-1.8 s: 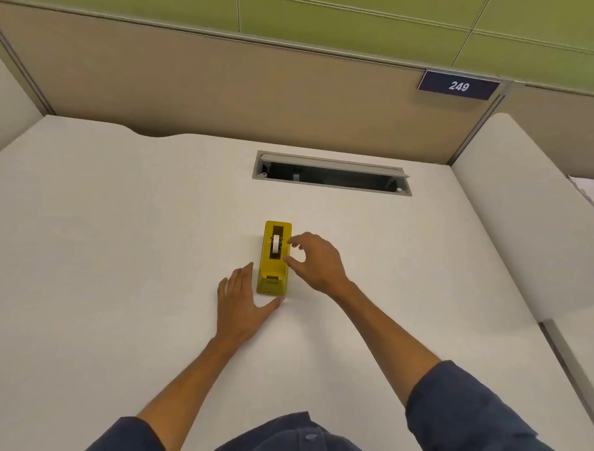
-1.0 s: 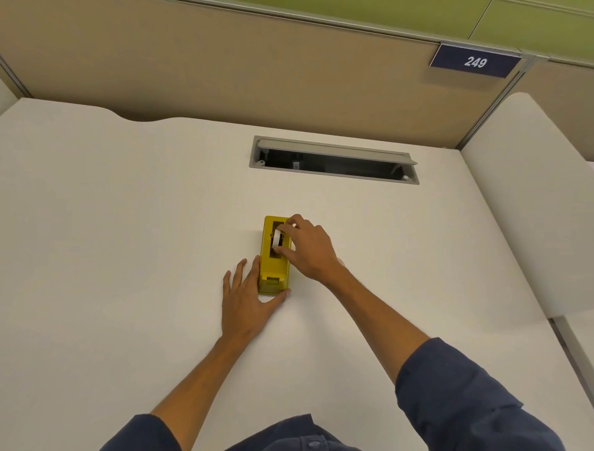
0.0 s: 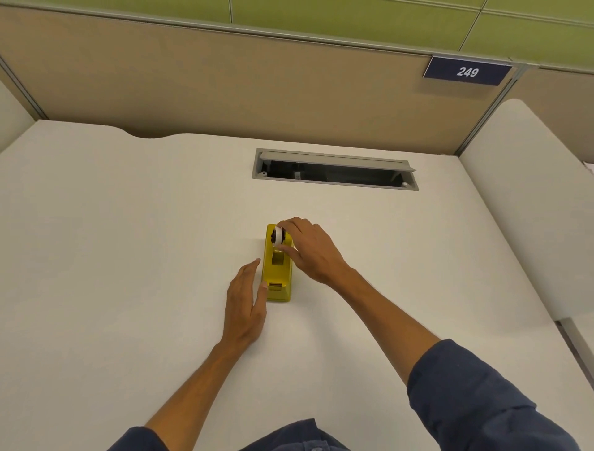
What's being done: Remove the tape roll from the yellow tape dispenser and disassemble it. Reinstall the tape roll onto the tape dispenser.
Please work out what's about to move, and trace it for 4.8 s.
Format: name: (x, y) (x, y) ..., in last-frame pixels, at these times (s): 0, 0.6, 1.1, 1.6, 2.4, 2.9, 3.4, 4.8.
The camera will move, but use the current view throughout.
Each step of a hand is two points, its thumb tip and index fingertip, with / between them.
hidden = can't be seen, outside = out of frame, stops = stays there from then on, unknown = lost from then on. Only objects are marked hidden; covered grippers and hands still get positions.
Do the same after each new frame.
white tape roll: (278, 236) (290, 255) (295, 267) (323, 273) (364, 284) stops
black tape spindle: (276, 236) (288, 256) (296, 269) (297, 273) (299, 282) (302, 290) (294, 290) (293, 282)
clear beige tape roll: hidden hidden hidden hidden (339, 276) (339, 276) (339, 276) (317, 280)
left hand: (263, 281)/(257, 259) (282, 263)/(282, 247) (286, 270)/(289, 258) (288, 275)/(290, 259) (291, 281)/(298, 272) (292, 283)/(300, 281) (286, 286)/(293, 276) (286, 286)/(290, 272)
right hand: (278, 244)/(280, 225) (294, 264)/(290, 244) (294, 280)/(297, 256) (321, 283)/(327, 261) (360, 291)/(367, 268) (307, 302)/(312, 277) (300, 298)/(301, 278) (316, 285)/(319, 272)

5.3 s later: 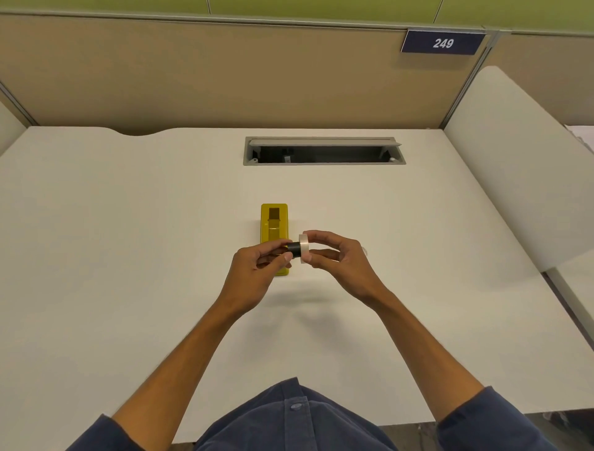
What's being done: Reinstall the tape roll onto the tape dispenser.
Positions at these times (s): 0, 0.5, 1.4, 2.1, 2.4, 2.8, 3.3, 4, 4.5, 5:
black tape spindle: (294, 249) (291, 247) (282, 239) (273, 224) (273, 218) (272, 219) (272, 218) (272, 220) (272, 221) (269, 225)
clear beige tape roll: (304, 247) (299, 247) (288, 237) (277, 222) (277, 216) (276, 217) (274, 216) (275, 217) (275, 220) (273, 223)
left hand: (286, 253)/(289, 238) (287, 252)/(291, 236) (280, 249)/(278, 231) (275, 234)/(272, 212) (269, 228)/(273, 205) (268, 229)/(273, 207) (266, 228)/(272, 206) (267, 229)/(274, 208) (269, 233)/(273, 210) (272, 233)/(269, 211)
right hand: (304, 255)/(304, 235) (298, 255)/(298, 230) (281, 239)/(291, 237) (270, 223)/(279, 226) (270, 217)/(280, 226) (269, 217)/(281, 228) (268, 218)/(281, 228) (270, 217)/(281, 227) (270, 222)/(281, 221) (272, 225)/(278, 214)

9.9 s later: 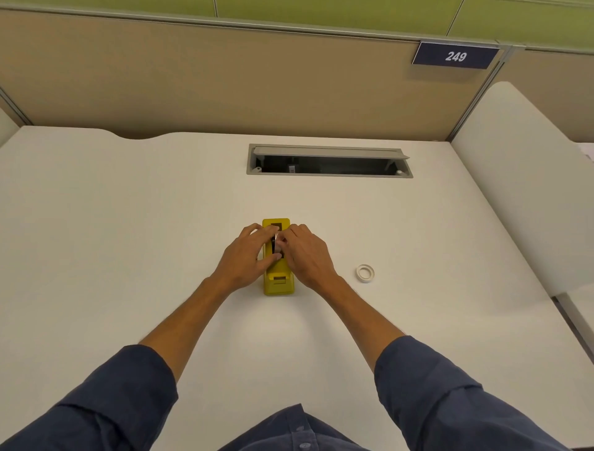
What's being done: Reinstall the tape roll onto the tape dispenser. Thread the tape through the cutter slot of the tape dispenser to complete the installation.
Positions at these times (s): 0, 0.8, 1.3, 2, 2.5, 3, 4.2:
left hand: (279, 252)/(275, 227) (284, 284)/(276, 245) (286, 283)/(273, 244) (285, 283)/(272, 243) (284, 285)/(273, 250) (275, 265)/(273, 266) (262, 249)/(268, 250)
right hand: (280, 243)/(280, 239) (278, 253)/(281, 250) (278, 271)/(282, 261) (278, 282)/(279, 274) (279, 285)/(280, 279) (282, 280)/(282, 273) (282, 275)/(284, 271)

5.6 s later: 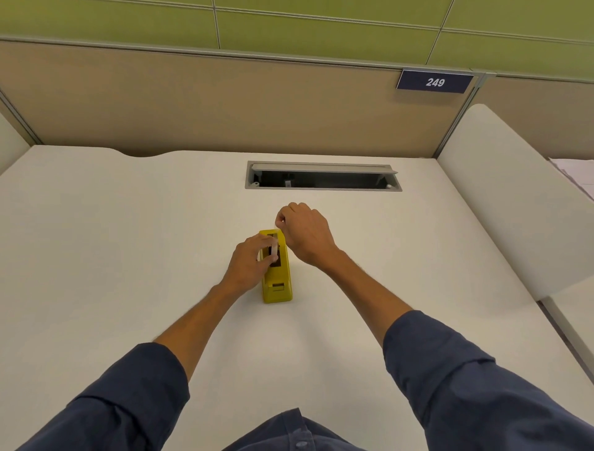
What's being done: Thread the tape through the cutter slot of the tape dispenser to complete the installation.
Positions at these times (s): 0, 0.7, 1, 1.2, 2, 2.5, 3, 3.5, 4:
right hand: (281, 223)/(279, 219) (279, 222)/(279, 220) (277, 225)/(277, 223) (277, 226)/(276, 225) (276, 232)/(276, 227) (276, 234)/(277, 230) (275, 237)/(278, 232) (278, 242)/(280, 237) (275, 242)/(279, 238)

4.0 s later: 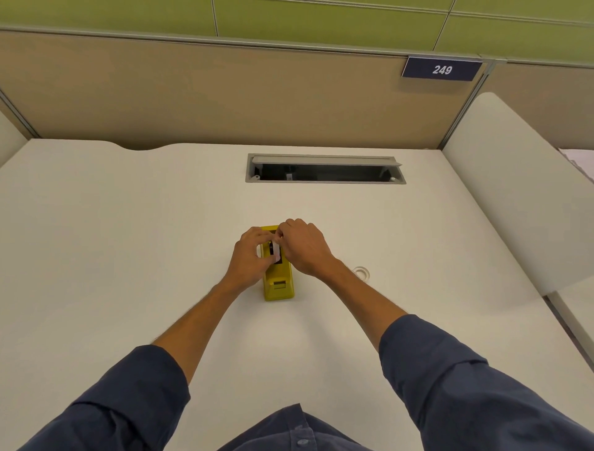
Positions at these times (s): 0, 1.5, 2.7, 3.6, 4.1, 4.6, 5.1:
left hand: (278, 257)/(280, 240) (279, 248)/(278, 236) (278, 250)/(278, 237) (278, 250)/(276, 236) (278, 250)/(277, 237) (278, 249)/(276, 235) (277, 259)/(265, 227)
right hand: (276, 237)/(280, 234) (277, 239)/(281, 239) (281, 249)/(277, 246) (281, 250)/(275, 244) (283, 250)/(280, 249) (279, 256)/(277, 241) (274, 256)/(276, 235)

